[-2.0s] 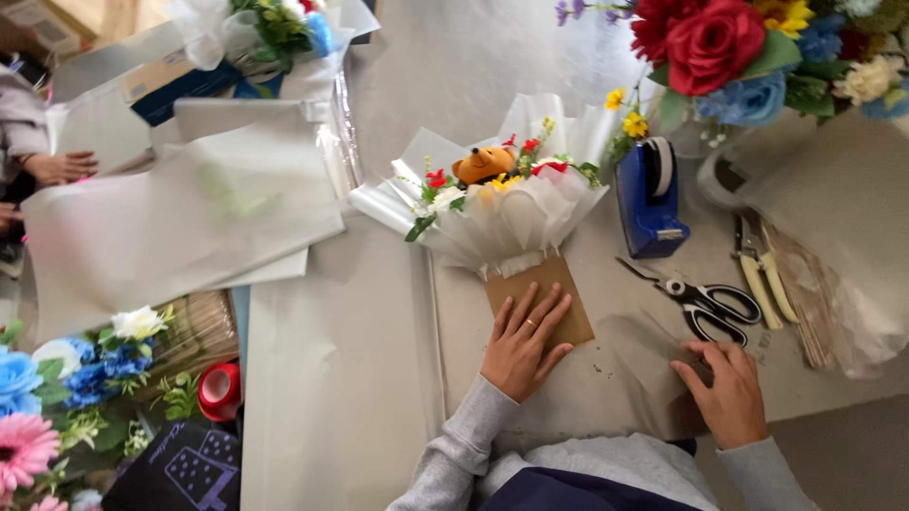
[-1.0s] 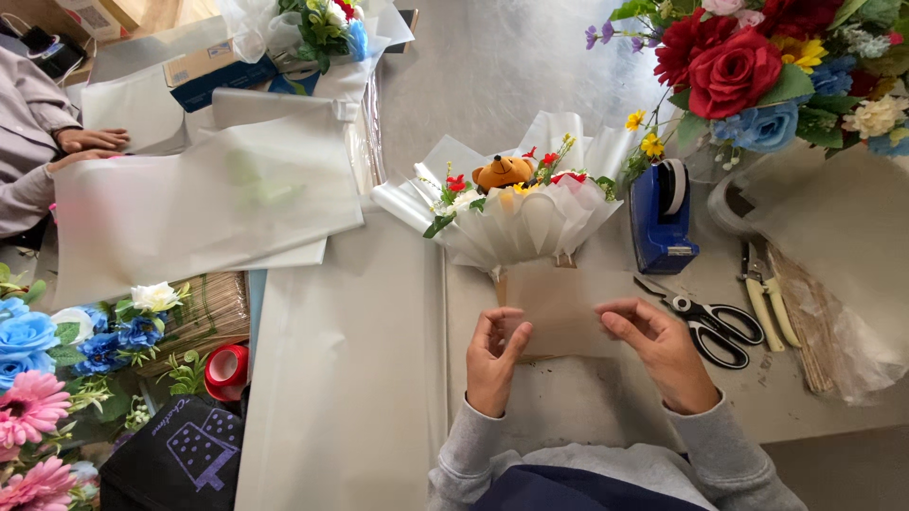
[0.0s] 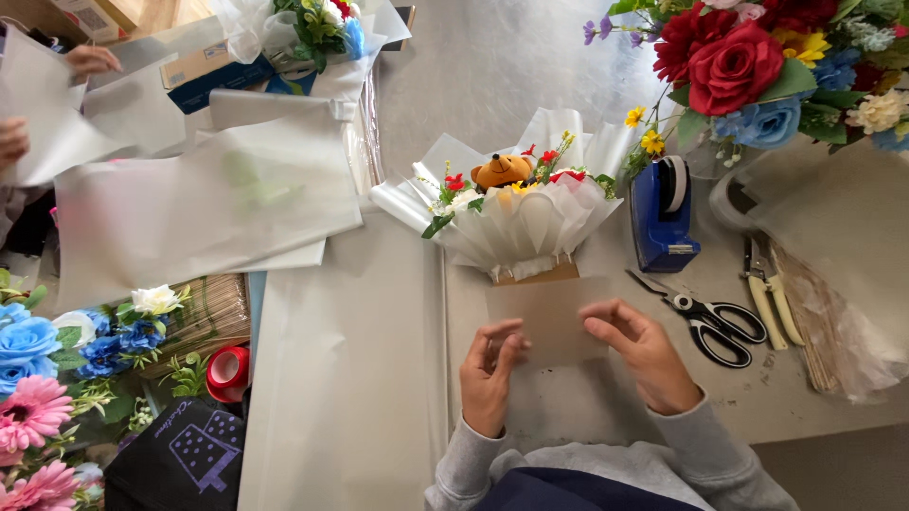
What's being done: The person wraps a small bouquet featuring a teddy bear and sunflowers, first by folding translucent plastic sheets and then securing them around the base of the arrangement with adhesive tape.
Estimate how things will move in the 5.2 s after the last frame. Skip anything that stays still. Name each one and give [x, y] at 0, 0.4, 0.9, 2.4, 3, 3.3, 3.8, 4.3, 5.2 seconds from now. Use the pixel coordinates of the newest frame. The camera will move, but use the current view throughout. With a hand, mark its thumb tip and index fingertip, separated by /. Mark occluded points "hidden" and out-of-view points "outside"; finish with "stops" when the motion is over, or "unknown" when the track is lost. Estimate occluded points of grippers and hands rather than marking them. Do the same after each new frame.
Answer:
small translucent plastic sheet: [548, 321] [540, 310] [545, 326] [551, 323] [555, 315] [570, 303] [548, 299] [539, 310] [555, 304]
left hand: [515, 339]/[519, 326] [521, 333]/[510, 338] [546, 350]/[542, 349] [547, 346]/[540, 342] [559, 339]/[527, 306] [586, 352]/[566, 335] [559, 341]/[548, 339] [555, 350]/[534, 338] [563, 344]/[557, 339]
right hand: [591, 322]/[582, 316] [576, 326]/[579, 321] [560, 353]/[559, 346] [561, 350]/[562, 346] [567, 336]/[594, 304] [579, 320]/[611, 291] [571, 337]/[572, 341] [559, 344]/[555, 340] [570, 330]/[572, 330]

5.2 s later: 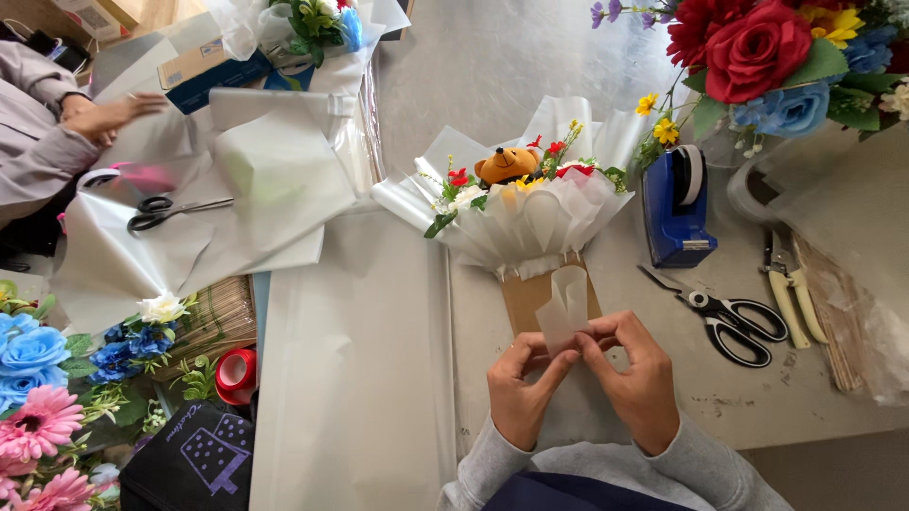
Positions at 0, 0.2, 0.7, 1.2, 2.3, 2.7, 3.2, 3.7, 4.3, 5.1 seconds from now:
left hand: [573, 353]/[566, 346] [569, 350]/[561, 346] [560, 344]/[553, 336] [556, 342]/[530, 322] [564, 354]/[556, 346] [557, 356]/[546, 342] [556, 352]/[543, 346] [556, 349]/[540, 340] [553, 351]/[548, 343] [558, 358]/[549, 343]
right hand: [580, 337]/[581, 337] [579, 339]/[579, 341] [575, 345]/[584, 335] [577, 347]/[572, 339] [576, 350]/[585, 323] [574, 353]/[579, 352] stops

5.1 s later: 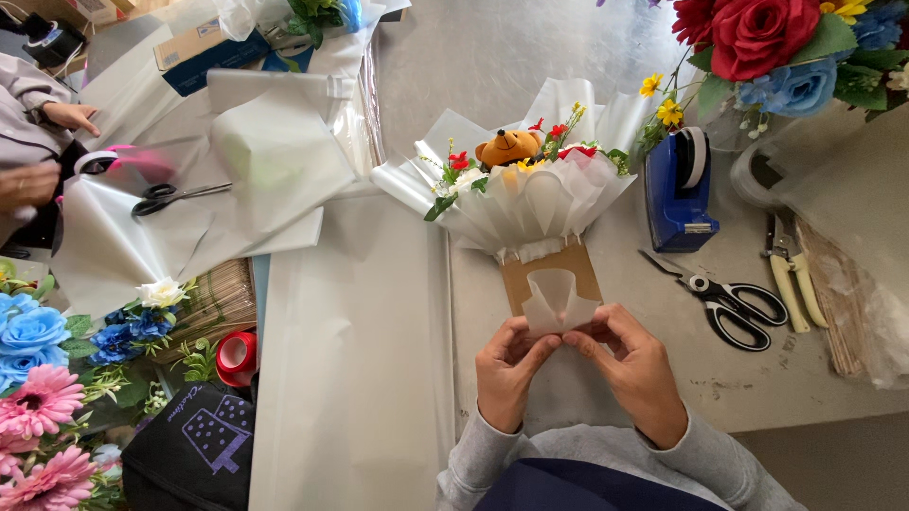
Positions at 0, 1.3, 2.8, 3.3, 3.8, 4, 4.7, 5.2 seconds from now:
small translucent plastic sheet: [557, 304] [571, 295] [548, 284] [555, 293] [575, 309] [553, 299] [507, 256] [509, 252]
left hand: [556, 341]/[548, 326] [574, 340]/[562, 329] [565, 327]/[551, 314] [565, 325]/[543, 309] [575, 345]/[564, 332] [569, 340]/[541, 340] [539, 286]/[529, 274] [546, 277]/[532, 266]
right hand: [570, 340]/[573, 333] [578, 328]/[581, 325] [567, 320]/[563, 319] [563, 324]/[565, 321] [579, 322]/[589, 329] [602, 313]/[601, 277] [701, 219]/[705, 221] [697, 246]/[707, 243]

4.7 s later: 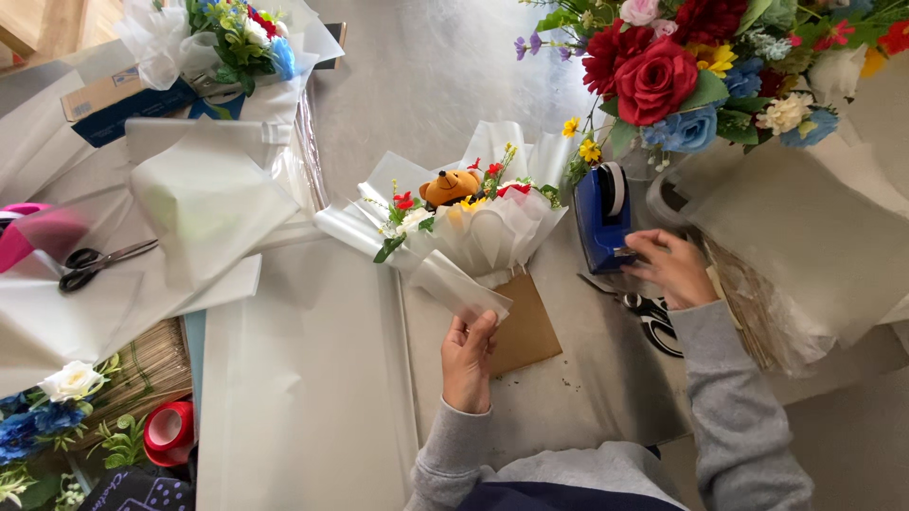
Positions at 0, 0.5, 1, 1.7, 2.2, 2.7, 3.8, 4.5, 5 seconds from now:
small translucent plastic sheet: [460, 288] [463, 285] [456, 280] [474, 279] [462, 283] [465, 299] [460, 300] [493, 283] [531, 285]
strip of clear tape: hidden [627, 259] [614, 286] [523, 288] [554, 294] [514, 290] [511, 292] hidden hidden
left hand: [494, 314]/[483, 303] [500, 305]/[485, 296] [496, 295]/[476, 285] [511, 301]/[494, 296] [499, 291]/[484, 293] [503, 292]/[488, 287] [500, 302]/[493, 297] [528, 307]/[507, 290] [537, 328]/[519, 310]
right hand: [629, 240]/[632, 241] [629, 263]/[637, 260] [613, 281]/[619, 279] [524, 292]/[548, 274] [540, 294]/[546, 281] [516, 300]/[510, 296] [510, 304]/[514, 300] [530, 301]/[541, 257] [538, 322]/[535, 290]

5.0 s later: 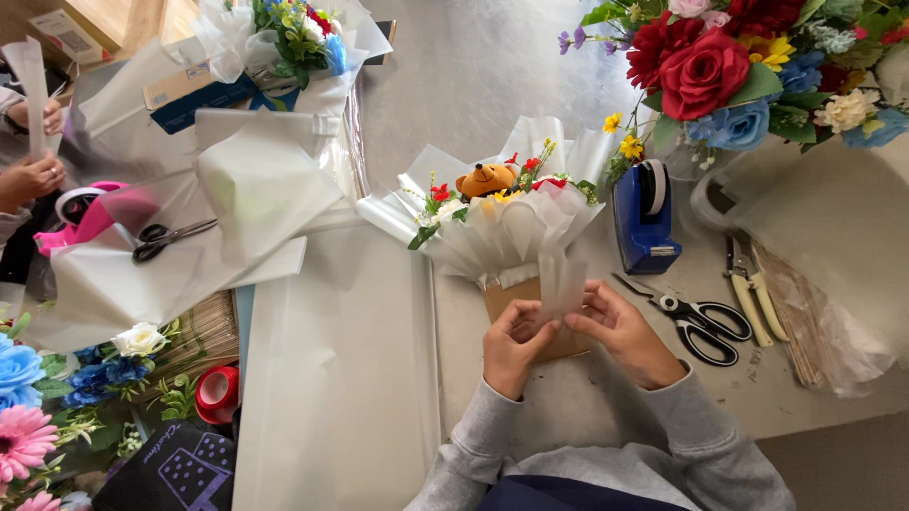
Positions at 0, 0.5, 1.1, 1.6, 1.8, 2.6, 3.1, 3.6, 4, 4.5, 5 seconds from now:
small translucent plastic sheet: [561, 281] [573, 273] [553, 230] [539, 225] [537, 221] [540, 213] [535, 216] stops
left hand: [564, 324]/[547, 305] [561, 316]/[550, 296] [538, 269]/[527, 263] [530, 256]/[518, 254] [529, 252]/[515, 247] [526, 246]/[523, 234] [523, 245]/[516, 230] [529, 247]/[517, 230] [524, 249]/[520, 248] [525, 249]/[517, 250] [534, 270]/[538, 246]
right hand: [566, 318]/[565, 286] [565, 316]/[572, 289] [554, 265]/[572, 226] [547, 253]/[568, 228] [547, 251]/[567, 227] [544, 245]/[564, 228] stops

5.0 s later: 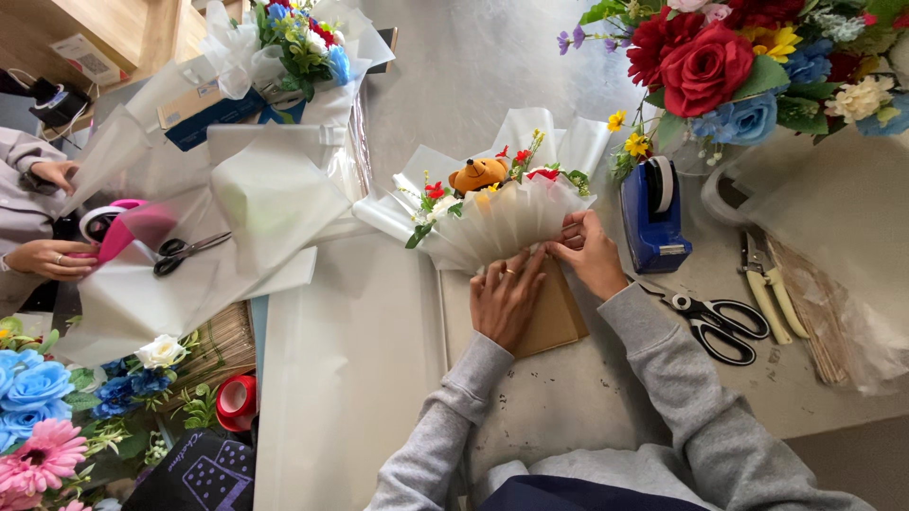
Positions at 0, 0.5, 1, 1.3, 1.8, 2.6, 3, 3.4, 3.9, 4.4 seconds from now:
strip of clear tape: hidden hidden hidden hidden [671, 264] [566, 235] [555, 230] [567, 235] [562, 240] [554, 247]
right hand: [546, 245]/[567, 224] [556, 241]/[561, 231] [665, 241]/[678, 237] [673, 242]/[675, 239] [675, 263]/[677, 271] [569, 258]/[566, 218] [553, 247]/[559, 214] [562, 248]/[571, 223] [560, 251]/[571, 232] [553, 252]/[569, 244]

